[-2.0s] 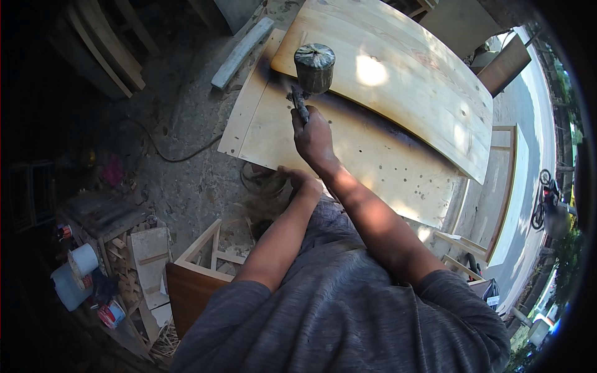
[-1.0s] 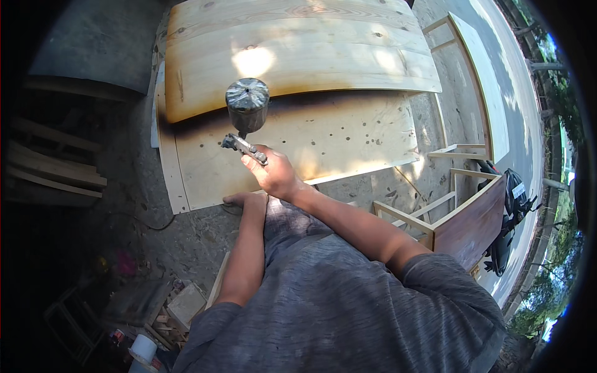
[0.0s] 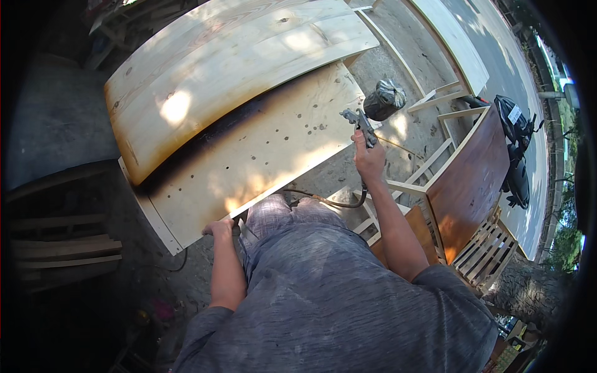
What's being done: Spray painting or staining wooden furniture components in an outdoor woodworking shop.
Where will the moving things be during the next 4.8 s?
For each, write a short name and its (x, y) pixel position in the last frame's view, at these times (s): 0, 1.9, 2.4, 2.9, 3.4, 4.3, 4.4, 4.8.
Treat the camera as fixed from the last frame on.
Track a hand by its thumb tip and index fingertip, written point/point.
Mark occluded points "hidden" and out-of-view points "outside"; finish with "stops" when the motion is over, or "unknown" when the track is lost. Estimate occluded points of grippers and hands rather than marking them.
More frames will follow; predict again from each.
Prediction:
metal spray gun with paint cup: (371, 114) (296, 120) (317, 149) (396, 152) (455, 157) (444, 12) (439, 5) outside
plywood spray shield with dark stained edge: hidden (249, 153) (221, 181) (184, 194) (241, 100) (254, 65) (267, 71) (322, 77)
right hand: (357, 133)/(356, 137) (291, 145)/(296, 144) (317, 175)/(313, 174) (388, 168)/(371, 170) (448, 166)/(432, 162) (445, 20)/(438, 27) (441, 13)/(436, 19) outside

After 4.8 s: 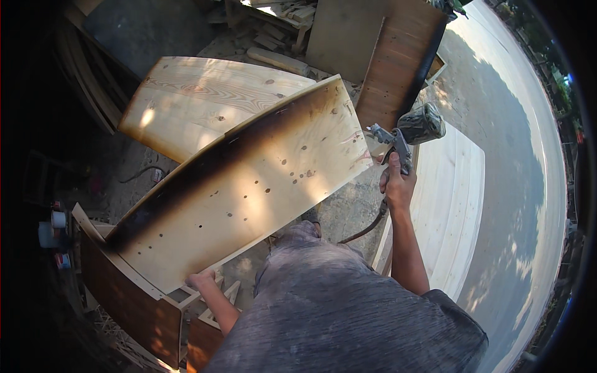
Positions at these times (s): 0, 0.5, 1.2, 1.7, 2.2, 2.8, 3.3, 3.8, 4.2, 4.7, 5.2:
metal spray gun with paint cup: (405, 136) (417, 127) (368, 64) (358, 48) (362, 91) (353, 98) (358, 76) (356, 78) (353, 69) (355, 63) (355, 73)
plywood spray shield with dark stained edge: (241, 185) (273, 217) (292, 225) (324, 201) (320, 187) (321, 167) (320, 163) (314, 158) (317, 150) (319, 149) (322, 150)
left hand: (184, 275)/(189, 265) (241, 302)/(242, 285) (281, 304)/(275, 288) (329, 277)/(314, 260) (347, 210)/(338, 218) (352, 207)/(340, 203) (345, 184)/(330, 192) (326, 190)/(311, 193) (322, 202)/(329, 191) (326, 197)/(335, 188) (329, 193)/(330, 207)
right hand: (395, 153)/(382, 161) (414, 137)/(400, 145) (367, 83)/(363, 97) (364, 68)/(359, 82) (377, 108)/(370, 118) (369, 117)/(368, 128) (371, 95)/(368, 109) (368, 94)/(367, 105) (362, 85)/(359, 93) (371, 78)/(356, 81) (367, 85)/(356, 88)

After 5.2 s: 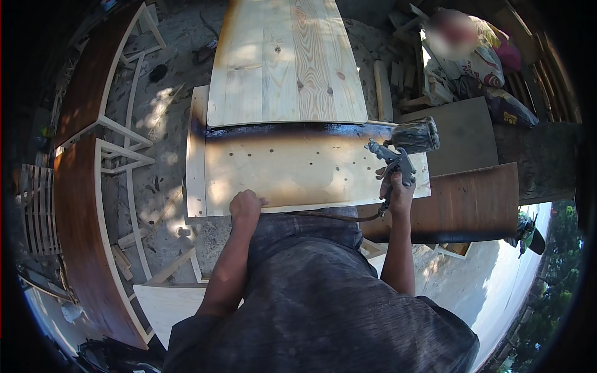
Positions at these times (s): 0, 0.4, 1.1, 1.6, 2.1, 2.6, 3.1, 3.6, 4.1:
metal spray gun with paint cup: (403, 151) (394, 142) (349, 118) (306, 132) (237, 152) (226, 147) (219, 151) (202, 112) (215, 158)
plywood spray shield with dark stained edge: (303, 168) (299, 167) (277, 166) (280, 165) (283, 171) (276, 170) (269, 169) stops
left hand: (263, 198)/(249, 207) (193, 176)/(191, 184) (210, 182)/(217, 189) (218, 183)/(225, 190) (224, 187)/(228, 189) (221, 186)/(227, 184) (220, 185)/(226, 184) (224, 186)/(229, 186) (226, 185)/(231, 184)
right hand: (398, 170)/(387, 163) (390, 161)/(379, 162) (341, 138)/(333, 151) (290, 150)/(288, 161) (220, 176)/(228, 178) (209, 174)/(220, 170) (205, 176)/(215, 171) (189, 139)/(202, 135) (202, 184)/(214, 176)

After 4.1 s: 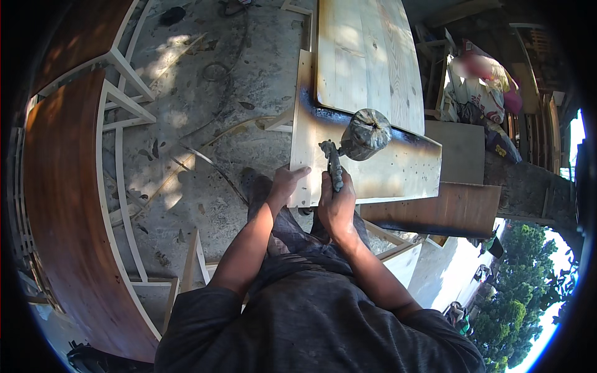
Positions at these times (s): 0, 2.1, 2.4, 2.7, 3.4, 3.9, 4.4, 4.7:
metal spray gun with paint cup: (347, 149) (393, 160) (370, 150) (414, 167) (436, 175) (392, 152) (375, 144) (426, 167)
plywood spray shield with dark stained edge: (368, 163) (361, 160) stops
left hand: (309, 170)/(308, 169) (290, 164)/(292, 163) stops
right hand: (327, 175)/(336, 166) (382, 174)/(376, 179) (360, 173)/(356, 172) (402, 172)/(393, 178) (426, 174)/(416, 180) (379, 165)/(372, 171) (366, 165)/(360, 167) (415, 169)/(405, 176)

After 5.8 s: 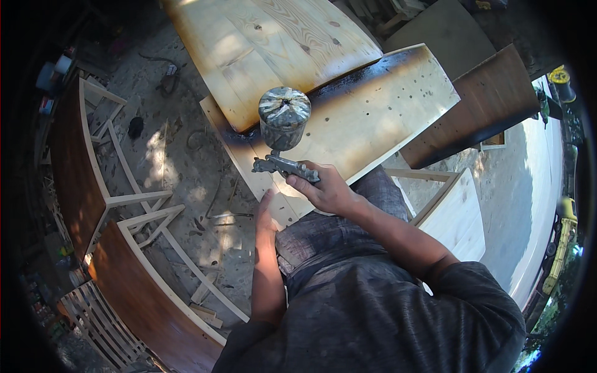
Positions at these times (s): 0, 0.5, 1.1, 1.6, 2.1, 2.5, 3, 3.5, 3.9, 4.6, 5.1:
metal spray gun with paint cup: (283, 145) (357, 135) (432, 145) (487, 118) (541, 84) (541, 48) (522, 25) outside outside outside outside
plywood spray shield with dark stained edge: (331, 129) (316, 169) (321, 161) (453, 97) (515, 26) hidden outside outside outside outside (310, 4)
left hand: (268, 191)/(277, 185) (274, 217)/(272, 211) (282, 219)/(269, 222) (424, 114)/(400, 110) unknown
right hand: (292, 178)/(294, 174) (350, 170)/(344, 175) (420, 170)/(408, 175) (473, 122)/(467, 128) (531, 86)/(527, 90) (536, 60)/(535, 67) (520, 38)/(518, 46) outside outside outside outside

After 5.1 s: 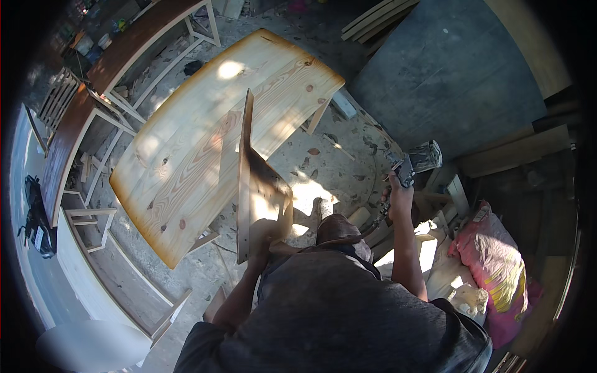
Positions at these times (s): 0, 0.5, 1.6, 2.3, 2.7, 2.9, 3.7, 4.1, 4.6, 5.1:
metal spray gun with paint cup: (412, 163) (406, 127) (401, 123) (419, 130) (417, 144) (415, 148) (403, 144) (373, 146) (350, 143) (299, 173)
plywood spray shield with dark stained edge: (263, 191) (313, 149) (275, 221) (271, 233) (267, 226) (265, 225) (259, 221) (267, 218) stops
left hand: (271, 245)/(267, 235) (311, 204)/(305, 204) (271, 336)/(261, 317) (265, 307)/(264, 290) (250, 297)/(248, 279) (247, 293)/(244, 275) (242, 289)/(242, 271) stops
right hand: (391, 175)/(390, 177) (394, 138)/(392, 142) (384, 129)/(382, 135) (402, 137)/(400, 143) (396, 151)/(395, 152) (396, 155)/(395, 156) (387, 160)/(384, 160) (366, 167)/(363, 172) (341, 162)/(342, 169) (300, 195)/(305, 198)

